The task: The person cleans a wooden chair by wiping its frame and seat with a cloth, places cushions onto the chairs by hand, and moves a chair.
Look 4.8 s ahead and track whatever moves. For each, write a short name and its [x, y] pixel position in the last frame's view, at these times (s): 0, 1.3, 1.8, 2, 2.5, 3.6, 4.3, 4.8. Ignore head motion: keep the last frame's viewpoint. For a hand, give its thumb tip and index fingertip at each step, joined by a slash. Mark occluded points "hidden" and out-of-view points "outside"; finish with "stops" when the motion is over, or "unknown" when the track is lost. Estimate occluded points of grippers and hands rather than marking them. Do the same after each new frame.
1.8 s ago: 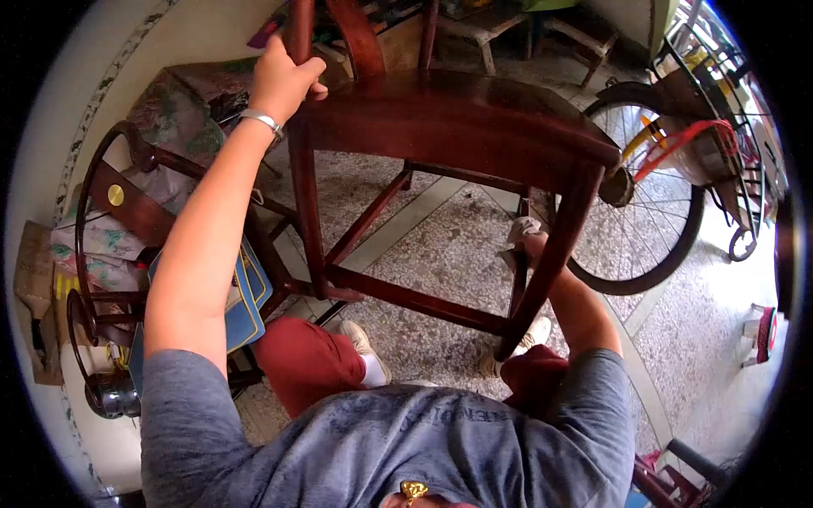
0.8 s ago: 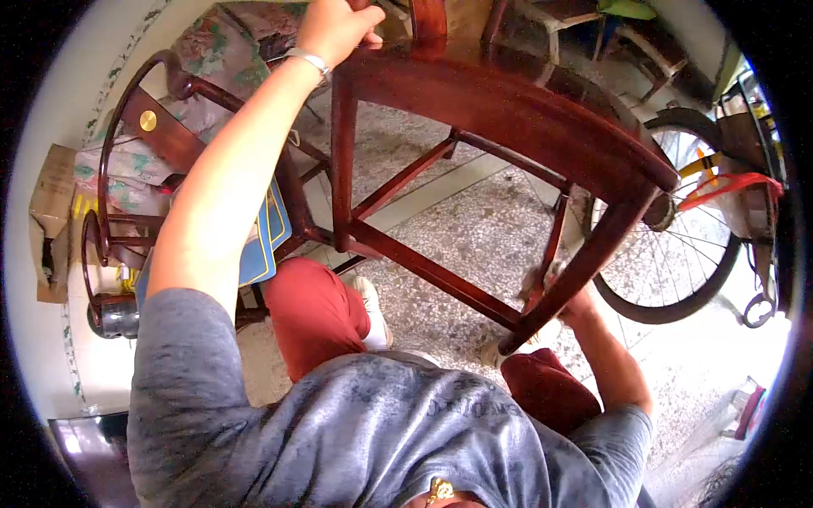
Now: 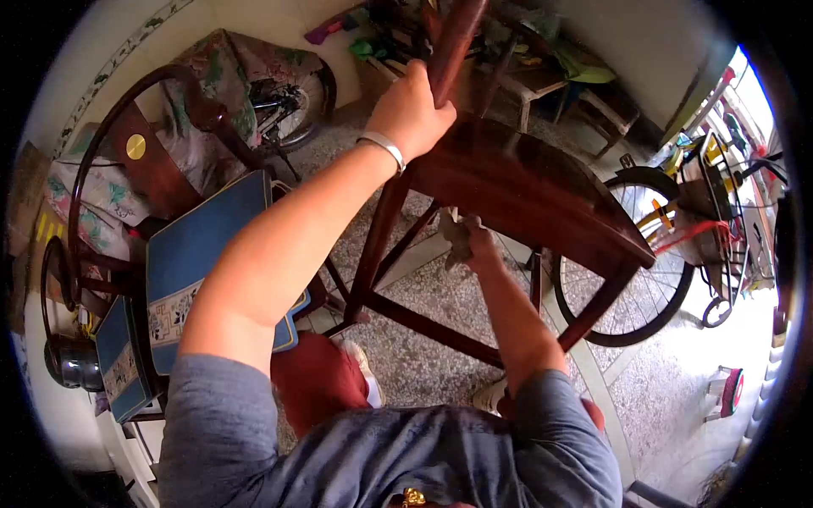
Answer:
dark red wooden armchair: [521, 184] [514, 200] [529, 206] [529, 181] [548, 183] [507, 171] [464, 194] [466, 192]
gray-beige wiping cloth: [456, 237] [409, 286] [511, 332] [612, 309] [634, 285] [497, 308] [507, 301] [504, 294]
left hand: [446, 97]/[422, 78] [448, 99]/[421, 84] [447, 98]/[420, 78] [463, 101]/[427, 65] [452, 87]/[437, 73] [408, 82]/[397, 69] [341, 146]/[330, 149] [349, 138]/[340, 141]
right hand: [469, 214]/[460, 215] [406, 274]/[404, 272] [539, 317]/[525, 303] [645, 322]/[643, 292] [612, 281]/[627, 266] [484, 312]/[493, 273] [521, 262]/[510, 260] [514, 254]/[502, 257]

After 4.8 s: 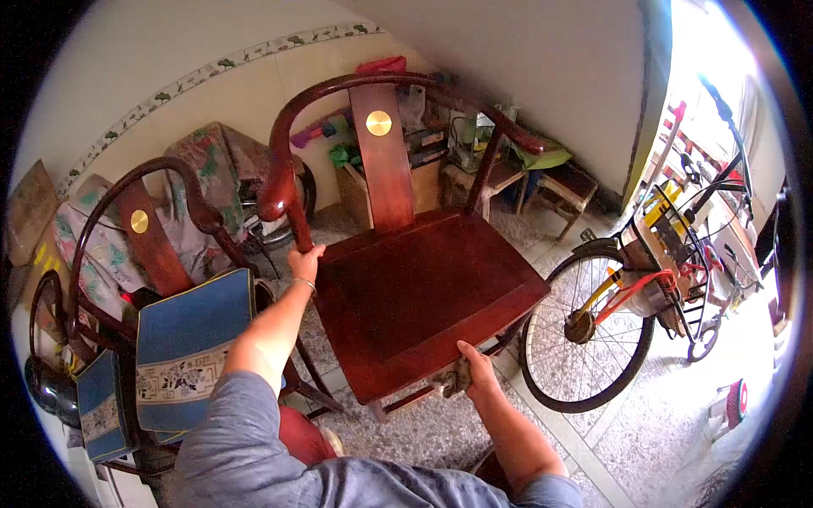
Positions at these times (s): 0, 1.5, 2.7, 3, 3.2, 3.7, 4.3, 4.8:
dark red wooden armchair: [419, 292] [412, 277] [431, 308] [426, 303] [425, 296] [422, 297] [415, 309] [424, 315]
gray-beige wiping cloth: [457, 377] [522, 323] [546, 289] [486, 215] [470, 190] [464, 240] [534, 314] [462, 403]
left hand: [322, 246]/[314, 248] [323, 291]/[310, 282] [408, 337]/[405, 312] [409, 338]/[407, 313] [409, 338]/[407, 311] [408, 337]/[403, 310] stops
right hand: [463, 342]/[454, 346] [524, 305]/[530, 303] [554, 277]/[552, 270] [500, 207]/[498, 203] [466, 179]/[464, 170] [464, 245]/[454, 238] [541, 291]/[536, 293] [479, 387]/[471, 387]

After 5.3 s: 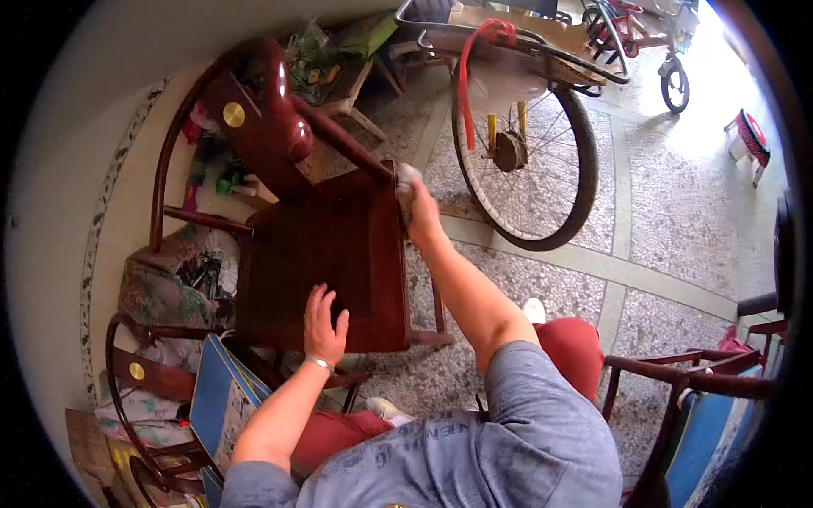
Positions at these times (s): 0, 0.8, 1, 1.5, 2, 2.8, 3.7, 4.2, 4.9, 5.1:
dark red wooden armchair: [330, 260] [351, 248] [350, 256] [322, 273] [301, 291] [274, 253] [203, 221] [194, 227] [201, 223] [213, 216]
gray-beige wiping cloth: [405, 188] [403, 186] [403, 184] [412, 271] [418, 338] [344, 300] [219, 264] [309, 129] [370, 175] [382, 186]
left hand: [344, 313]/[333, 293] [350, 310]/[341, 289] [349, 310]/[341, 289] [342, 311]/[331, 293] [345, 323]/[329, 309] [301, 322]/[307, 274] [190, 234]/[180, 214] [179, 261]/[175, 233] [184, 257]/[181, 225] [191, 248]/[189, 217]
right hand: [418, 178]/[404, 179] [407, 178]/[404, 175] [407, 185]/[403, 176] [415, 269]/[410, 258] [399, 318]/[409, 305] [316, 285]/[332, 275] [203, 246]/[206, 232] [298, 113]/[301, 106] [364, 181]/[368, 168] [379, 196]/[381, 175]

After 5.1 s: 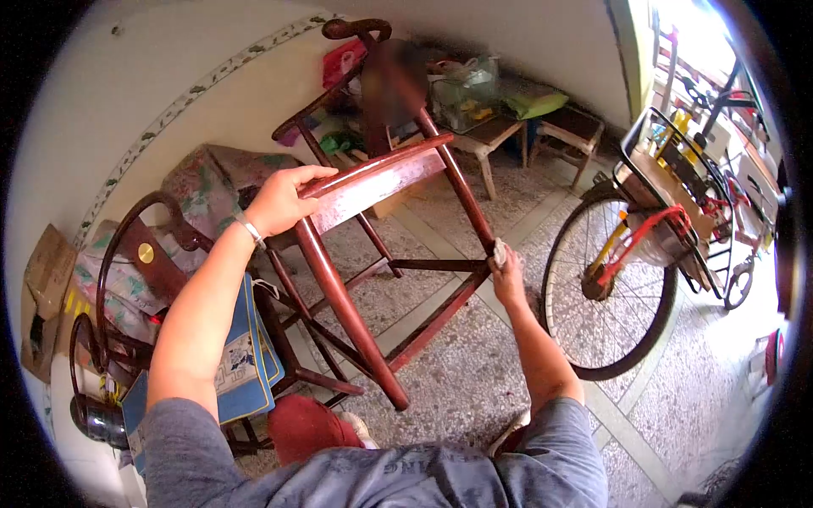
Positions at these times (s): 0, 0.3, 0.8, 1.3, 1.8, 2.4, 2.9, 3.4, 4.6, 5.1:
dark red wooden armchair: [362, 190] [387, 188] [383, 195] [376, 193] [350, 189] [329, 187] [324, 185] [316, 195] hidden hidden
gray-beige wiping cloth: [497, 254] [483, 278] [436, 330] [478, 284] [413, 338] [468, 220] [482, 267] [440, 288] hidden hidden
left hand: [318, 204]/[335, 172] [346, 191]/[363, 165] [332, 201]/[355, 173] [336, 194]/[351, 166] [302, 194]/[319, 166] [278, 200]/[292, 171] stops
right hand: [490, 261]/[501, 244] [450, 292]/[457, 280] [435, 353]/[425, 328] [473, 282]/[472, 274] [423, 361]/[398, 329] [478, 237]/[475, 204] [498, 250]/[489, 248] [466, 264]/[449, 266] unknown

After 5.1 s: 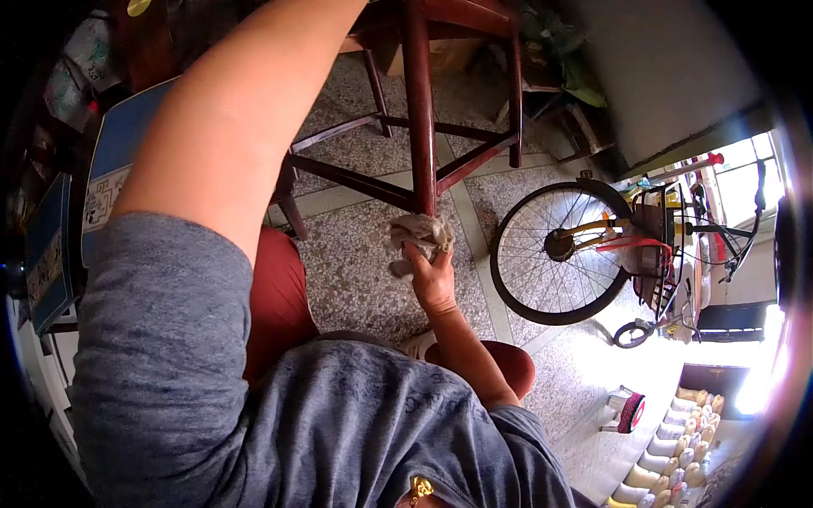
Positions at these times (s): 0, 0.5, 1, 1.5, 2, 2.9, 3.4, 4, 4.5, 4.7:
dark red wooden armchair: hidden [408, 21] [449, 20] [471, 41] [446, 49] [493, 56] [500, 54] [487, 57] [488, 55] [504, 66]
gray-beige wiping cloth: hidden [454, 263] [413, 62] [479, 154] [541, 62] [567, 91] [384, 108] [469, 171] [504, 159] [420, 185]

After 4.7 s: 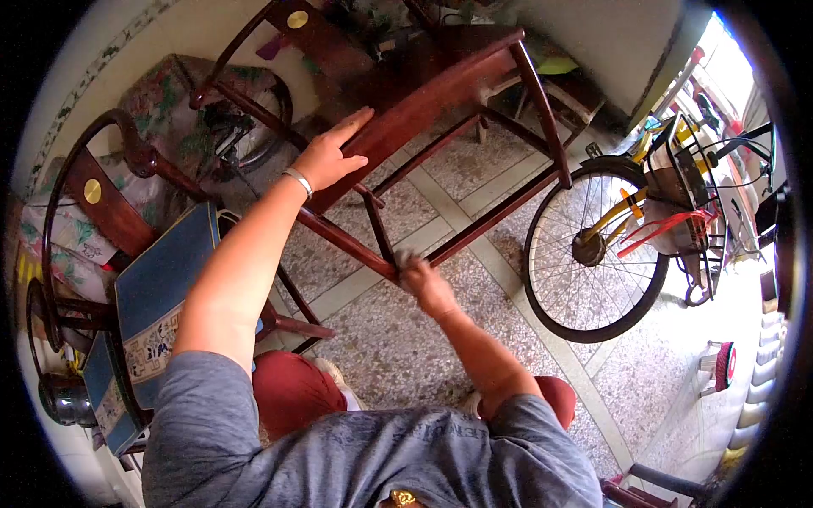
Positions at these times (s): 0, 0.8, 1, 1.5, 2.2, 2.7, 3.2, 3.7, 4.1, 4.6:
dark red wooden armchair: [413, 108] [472, 132] [480, 144] [490, 161] [479, 174] [468, 185] [453, 184] [470, 180] [459, 184] [455, 205]
gray-beige wiping cloth: [408, 260] [517, 235] [590, 212] [593, 250] [533, 267] [519, 283] [502, 301] [481, 321] [536, 298] [594, 259]
left hand: [362, 159]/[368, 111] [391, 184]/[424, 138] [404, 179]/[441, 140] [405, 161]/[432, 128] [385, 152]/[398, 120] [386, 168]/[399, 132] [371, 168]/[388, 140] [386, 170]/[392, 135] [382, 174]/[390, 134] [383, 232]/[384, 184]
right hand: [416, 288]/[409, 274] [533, 225]/[534, 219] [607, 208]/[608, 200] [613, 242]/[610, 228] [538, 264]/[541, 254] [493, 269]/[493, 264] [499, 233]/[501, 228] [492, 321]/[491, 314] [574, 270]/[553, 269] [591, 253]/[573, 242]

